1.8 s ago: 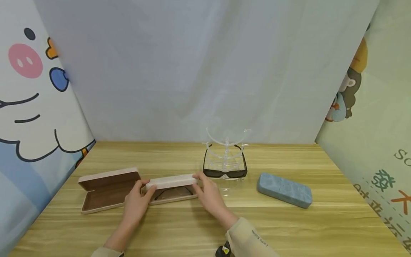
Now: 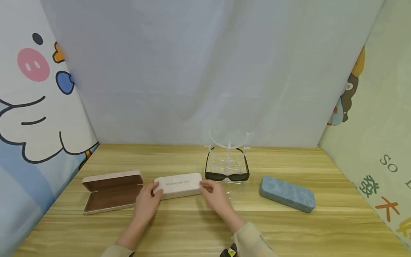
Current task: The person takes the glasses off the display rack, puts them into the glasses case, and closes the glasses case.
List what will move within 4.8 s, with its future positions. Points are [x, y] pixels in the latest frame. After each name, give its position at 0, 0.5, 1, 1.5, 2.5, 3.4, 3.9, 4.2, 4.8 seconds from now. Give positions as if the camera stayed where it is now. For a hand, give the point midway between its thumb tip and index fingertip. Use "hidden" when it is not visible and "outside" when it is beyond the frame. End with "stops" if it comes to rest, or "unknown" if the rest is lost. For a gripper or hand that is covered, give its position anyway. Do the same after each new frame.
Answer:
left hand: [161, 182] [170, 179] [191, 172] [203, 167] [208, 164] [204, 166] [203, 168] stops
right hand: [198, 181] [213, 183] [233, 176] [245, 172] [242, 168] [243, 169] stops

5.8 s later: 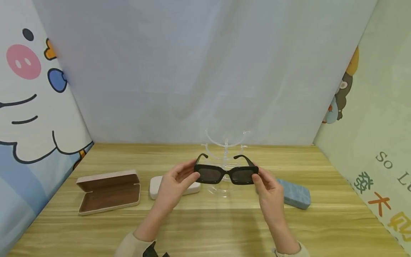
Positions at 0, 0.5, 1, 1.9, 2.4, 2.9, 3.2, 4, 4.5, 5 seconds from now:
black sunglasses: [227, 173] [228, 175] [226, 175] [222, 174] [222, 175] [213, 178] [203, 185] [161, 188] [143, 189] [127, 189]
left hand: [196, 165] [197, 167] [199, 170] [193, 168] [194, 168] [187, 171] [176, 180] [140, 183] [123, 186] [106, 188]
right hand: [247, 168] [247, 168] [244, 169] [241, 172] [240, 173] [230, 175] [220, 176] [187, 183] [170, 184] [153, 186]

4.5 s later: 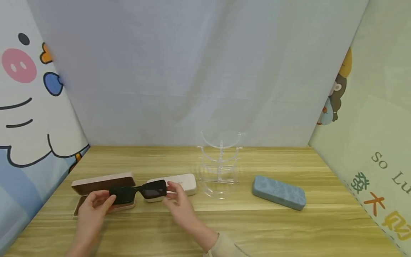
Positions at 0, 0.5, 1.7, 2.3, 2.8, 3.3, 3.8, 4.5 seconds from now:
black sunglasses: [138, 191] [121, 191] [106, 197] stops
left hand: [118, 189] [101, 191] [87, 197] [78, 196] [80, 182] [81, 185] [78, 186] [84, 193]
right hand: [165, 186] [149, 188] [132, 196] [131, 195] [131, 181] [130, 182] stops

